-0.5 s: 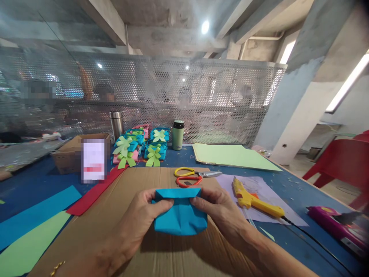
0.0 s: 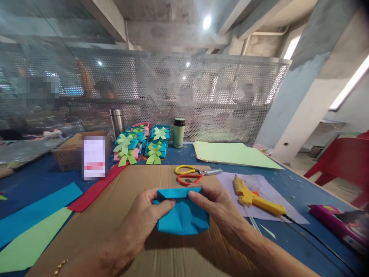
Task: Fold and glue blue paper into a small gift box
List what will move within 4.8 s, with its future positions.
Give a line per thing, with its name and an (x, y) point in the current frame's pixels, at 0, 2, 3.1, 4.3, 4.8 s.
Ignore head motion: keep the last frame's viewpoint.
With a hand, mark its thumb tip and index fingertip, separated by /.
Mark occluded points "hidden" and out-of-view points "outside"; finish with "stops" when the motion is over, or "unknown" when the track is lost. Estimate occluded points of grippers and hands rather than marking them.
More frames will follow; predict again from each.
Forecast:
blue folded paper box: (183, 212) (182, 212) (182, 213) (184, 223) (177, 208)
left hand: (180, 198)/(180, 195) (170, 199)/(174, 201) (179, 200)/(174, 203) (184, 210)/(177, 219) (175, 194)/(169, 201)
right hand: (190, 193)/(182, 193) (199, 187)/(186, 190) (188, 199)/(191, 211) (185, 205)/(193, 219) (191, 194)/(195, 206)

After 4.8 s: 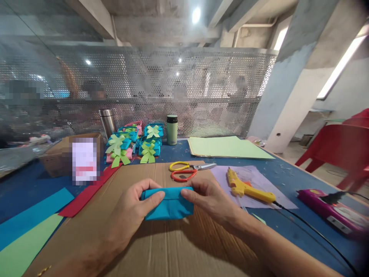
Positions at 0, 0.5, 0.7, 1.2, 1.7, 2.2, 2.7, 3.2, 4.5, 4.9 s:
blue folded paper box: (170, 204) (174, 207) (174, 209) (173, 214) (175, 203) (174, 206) (173, 212) (169, 207) (175, 218) (177, 209)
left hand: (167, 191)/(162, 197) (170, 194)/(164, 200) (172, 197)/(170, 200) (173, 200)/(167, 208) (167, 189)/(160, 199) (170, 193)/(164, 207) (175, 200)/(169, 212) (172, 197)/(168, 206) (173, 200)/(170, 215) (168, 192)/(161, 211)
right hand: (182, 189)/(188, 201) (179, 193)/(185, 202) (178, 195)/(183, 205) (176, 201)/(179, 210) (181, 191)/(184, 201) (180, 194)/(186, 205) (178, 198)/(182, 209) (180, 188)/(189, 206) (175, 204)/(181, 214) (179, 196)/(189, 207)

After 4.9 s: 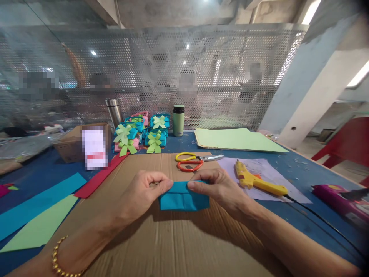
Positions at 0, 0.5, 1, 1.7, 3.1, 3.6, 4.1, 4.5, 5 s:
blue folded paper box: (184, 196) (183, 197) (180, 203) (176, 201) (181, 198) (178, 200) (177, 198) (178, 200) (180, 202)
left hand: (175, 180)/(168, 197) (178, 185)/(169, 200) (182, 194)/(177, 200) (180, 191)/(173, 200) (179, 183)/(172, 197) (181, 190)/(174, 200) (179, 189)/(172, 197) (182, 190)/(171, 198) (183, 190)/(172, 200)
right hand: (186, 184)/(196, 195) (185, 185)/(195, 195) (181, 191)/(191, 202) (185, 180)/(200, 195) (186, 183)/(194, 192) (184, 181)/(200, 195) (182, 192)/(192, 198) (185, 192)/(198, 197) (187, 194)/(201, 197)

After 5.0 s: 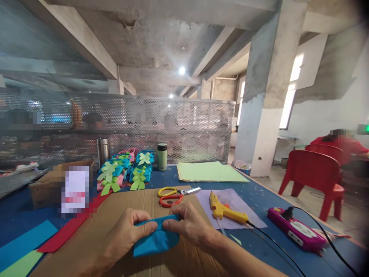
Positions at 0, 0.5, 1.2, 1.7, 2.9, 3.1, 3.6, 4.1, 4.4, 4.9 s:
blue folded paper box: (156, 236) (155, 238) (154, 244) (158, 231) (157, 230) (158, 232) (160, 233) (161, 234) (159, 232) (158, 232)
left hand: (159, 223)/(150, 237) (158, 222)/(149, 238) (160, 228)/(147, 243) (158, 227)/(158, 218) (154, 224)/(155, 207) (155, 227)/(155, 210) (156, 230)/(155, 214) (157, 215)/(157, 215) (153, 213)/(150, 221) (152, 214)/(151, 221)
right hand: (163, 227)/(176, 229) (161, 227)/(176, 229) (162, 228)/(158, 219) (163, 221)/(158, 216) (163, 214)/(158, 220) (163, 211)/(169, 226) (165, 211)/(169, 224) (164, 213)/(163, 220) (162, 217)/(161, 209) (162, 214)/(160, 214)

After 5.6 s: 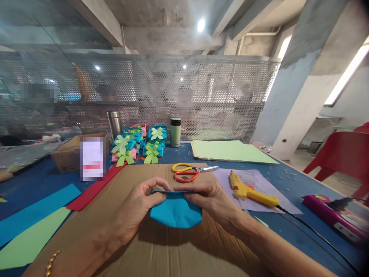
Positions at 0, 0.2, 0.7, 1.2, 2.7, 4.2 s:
left hand: (172, 194)/(169, 190) (171, 194)/(170, 191) (174, 195)/(172, 191) (174, 197)/(174, 189) (176, 196)/(167, 210) (175, 200)/(168, 207)
right hand: (184, 196)/(174, 189) (187, 198)/(174, 193) (192, 204)/(173, 195) (179, 198)/(191, 209) (181, 197)/(194, 207) (178, 200)/(194, 203)

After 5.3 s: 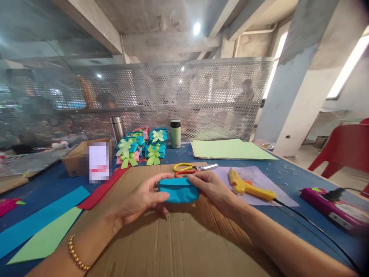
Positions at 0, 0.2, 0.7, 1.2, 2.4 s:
blue folded paper box: (179, 190) (180, 194) (181, 198) (182, 196) (179, 211)
left hand: (173, 193)/(176, 177) (172, 192)/(174, 178) (175, 199)/(177, 180) (173, 203)/(173, 172) (174, 198)/(171, 203)
right hand: (187, 175)/(187, 187) (184, 180)/(181, 178) (185, 180)/(182, 188) (188, 176)/(186, 185) (200, 158)/(193, 171)

